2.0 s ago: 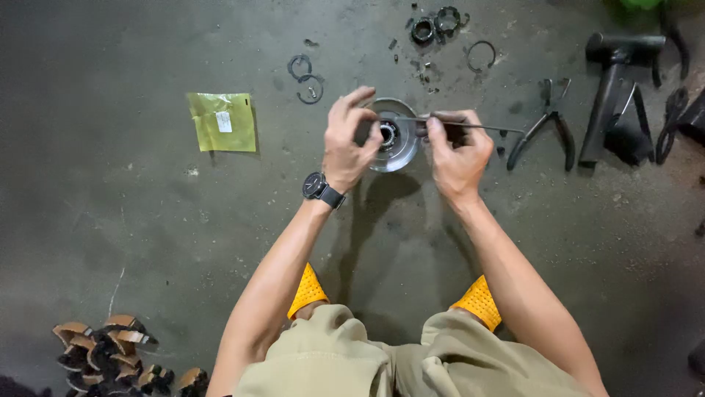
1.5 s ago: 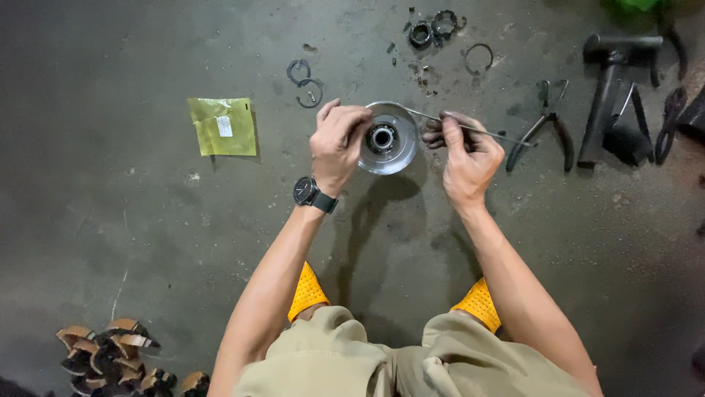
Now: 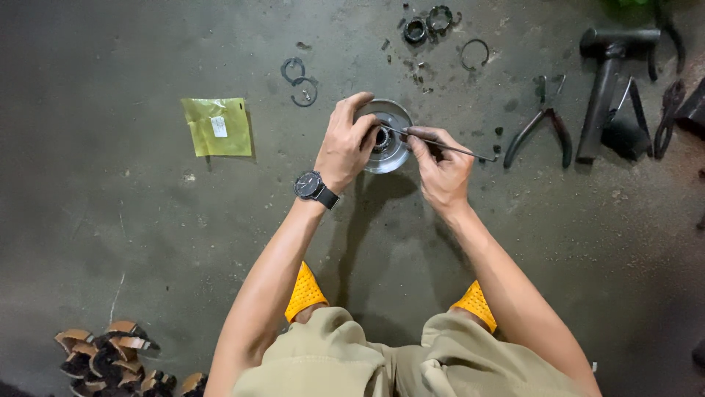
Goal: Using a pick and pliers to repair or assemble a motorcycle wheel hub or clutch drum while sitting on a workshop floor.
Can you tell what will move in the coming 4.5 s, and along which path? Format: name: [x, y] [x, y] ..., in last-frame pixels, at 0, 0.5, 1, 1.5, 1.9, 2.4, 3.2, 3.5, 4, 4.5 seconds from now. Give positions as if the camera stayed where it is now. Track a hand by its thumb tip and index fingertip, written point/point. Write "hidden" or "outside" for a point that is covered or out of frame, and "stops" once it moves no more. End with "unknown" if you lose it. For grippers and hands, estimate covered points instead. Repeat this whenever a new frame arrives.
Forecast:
thin metal pick with hooked end: [438, 143] [434, 134] [431, 132] [443, 125] [437, 125] [432, 125] [439, 125] [444, 130] [450, 124] [448, 125]
left hand: [377, 131]/[375, 120] [375, 131]/[373, 119] [375, 130]/[372, 118] [375, 126]/[369, 111] [370, 124]/[372, 106] [368, 122]/[372, 106] [320, 119]/[321, 117] [283, 86]/[280, 85] [301, 63]/[293, 60] [369, 120]/[366, 112]
right hand: [413, 138]/[413, 129] [407, 131]/[408, 124] [404, 130]/[405, 124] [415, 125]/[414, 123] [408, 125]/[409, 122] [405, 125]/[407, 120] [409, 124]/[409, 118] [414, 130]/[413, 124] [419, 125]/[417, 121] [422, 123]/[422, 119]

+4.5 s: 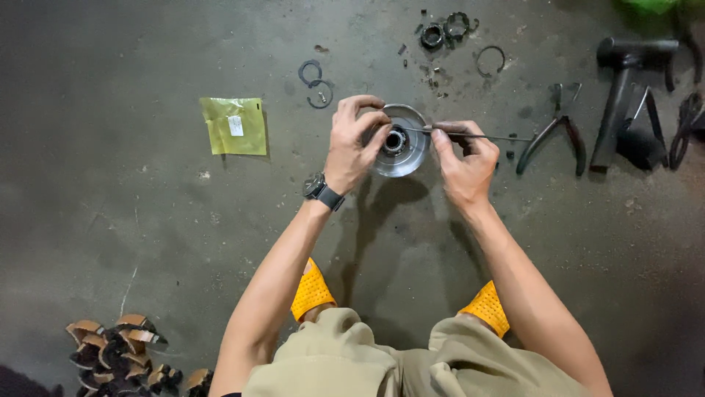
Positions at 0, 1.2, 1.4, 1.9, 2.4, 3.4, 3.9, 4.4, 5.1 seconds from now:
thin metal pick with hooked end: [465, 135] [461, 137] [458, 138] [455, 136] [450, 136] [460, 134] [450, 133] [457, 131] [455, 129]
left hand: [385, 127]/[383, 119] [395, 138]/[397, 125] [394, 138]/[395, 126] [390, 131]/[383, 109] [391, 131]/[385, 112] [392, 132]/[384, 118] stops
right hand: [439, 132]/[439, 128] [433, 135]/[435, 130] [430, 134]/[432, 130] [426, 133]/[428, 128] [422, 135]/[424, 130] [431, 132]/[435, 127] [420, 136]/[423, 128] [429, 131]/[431, 126] [427, 131]/[430, 127]

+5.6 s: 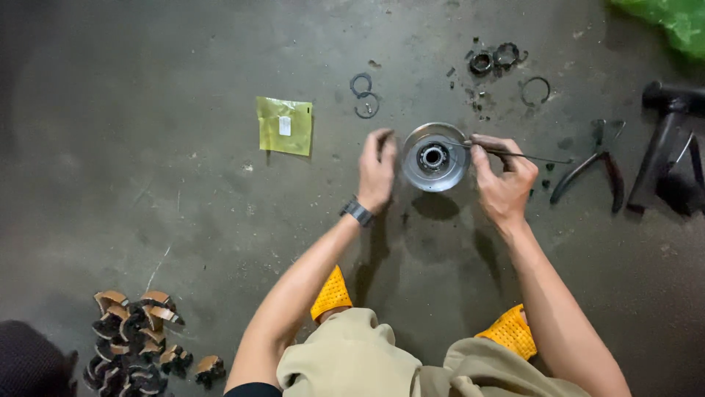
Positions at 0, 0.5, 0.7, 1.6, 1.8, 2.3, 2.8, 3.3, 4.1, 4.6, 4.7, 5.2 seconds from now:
thin metal pick with hooked end: [507, 152] [521, 147] [522, 142] [507, 153] [507, 151] [520, 161] [510, 165] [503, 164] [501, 160] [500, 157] [500, 157] [493, 154]
left hand: [395, 143]/[391, 134] [367, 99]/[373, 88] [370, 89]/[374, 81] [396, 136]/[402, 130] [409, 140]/[411, 131] [433, 141]/[436, 133] [434, 143]/[435, 133] [435, 147]/[438, 134] [432, 141]/[426, 122] [434, 143]/[434, 125] stops
right hand: [478, 147]/[478, 139] [489, 138]/[489, 134] [490, 133]/[490, 130] [490, 141]/[487, 129] [491, 138]/[489, 127] [498, 146]/[493, 137] [485, 154]/[480, 148] [479, 153]/[474, 149] [474, 149]/[471, 145] [472, 147]/[469, 144] stops

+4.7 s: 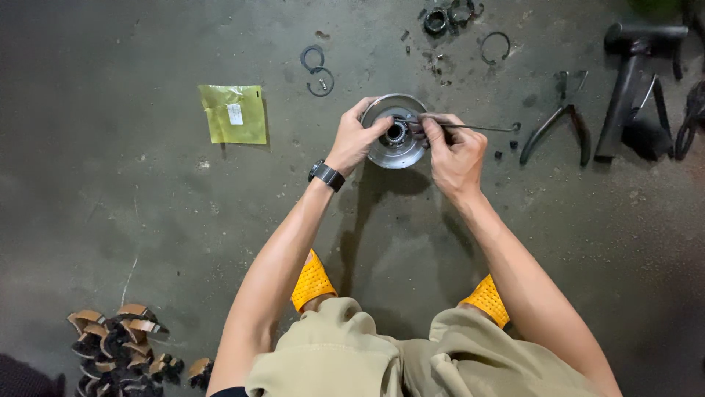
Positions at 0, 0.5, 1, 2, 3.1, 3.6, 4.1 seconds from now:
thin metal pick with hooked end: [456, 126] [449, 124] [457, 121] [467, 121] [456, 124] [437, 120] [370, 73]
round silver clutch drum: [394, 131] [394, 131] [395, 132] [391, 134] [375, 131] stops
left hand: [391, 120]/[389, 101] [392, 120]/[388, 104] [393, 119]/[387, 108] [392, 117]/[397, 91] [329, 110]/[326, 105] [319, 91]/[311, 84] [348, 104]/[338, 93]
right hand: [428, 119]/[425, 116] [423, 119]/[420, 116] [433, 116]/[429, 117] [439, 115]/[433, 118] [430, 118]/[428, 113] [458, 97]/[435, 102] [365, 106]/[362, 94]

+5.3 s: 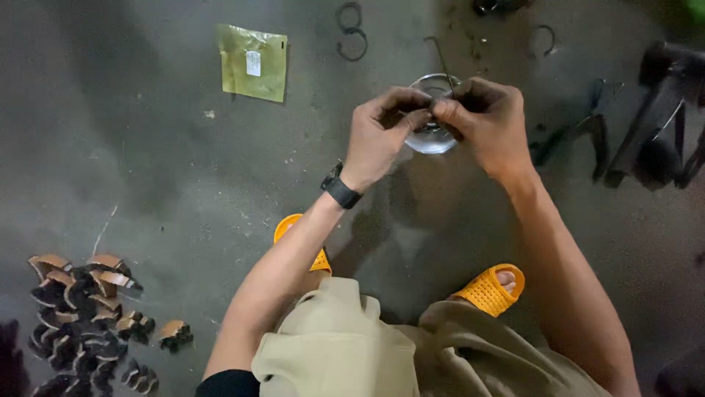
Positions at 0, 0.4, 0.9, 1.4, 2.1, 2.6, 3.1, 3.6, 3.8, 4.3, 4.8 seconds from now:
thin metal pick with hooked end: [446, 71] [441, 73] [434, 83] [428, 61] [408, 19] [414, 24] [410, 34] [437, 19] [440, 18] stops
left hand: [423, 114]/[427, 100] [427, 114]/[432, 96] [415, 114]/[417, 107] [401, 92]/[404, 87] [383, 60]/[387, 52] [398, 65]/[401, 56] [400, 73]/[397, 63] [366, 75]/[370, 67] [364, 53]/[366, 42] [415, 55]/[418, 48] [415, 64]/[413, 56]
right hand: [437, 104]/[443, 110] [439, 109]/[438, 105] [435, 115]/[441, 108] [425, 92]/[430, 94] [408, 59]/[404, 38] [414, 61]/[413, 54] [419, 61]/[418, 61] [439, 53]/[438, 43] [440, 52]/[439, 42] [433, 52]/[432, 45] [440, 56]/[435, 47]

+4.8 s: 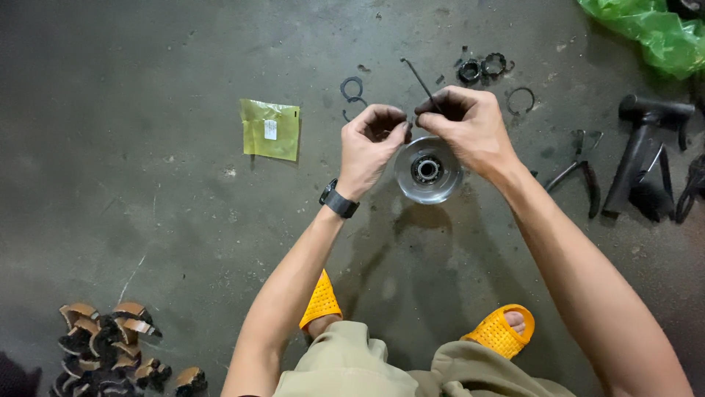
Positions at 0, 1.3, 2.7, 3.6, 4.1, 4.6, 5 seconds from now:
thin metal pick with hooked end: [424, 87] [428, 91] [498, 162] [490, 184] stops
left hand: [404, 124]/[402, 118] [382, 131]/[386, 120] [428, 157]/[427, 149] [430, 160]/[430, 150] [430, 160]/[430, 151] [427, 157]/[410, 123] [428, 160]/[425, 141]
right hand: [424, 118]/[420, 111] [430, 117]/[427, 110] [511, 163]/[512, 161] [475, 176]/[476, 176] [470, 175]/[471, 173] stops

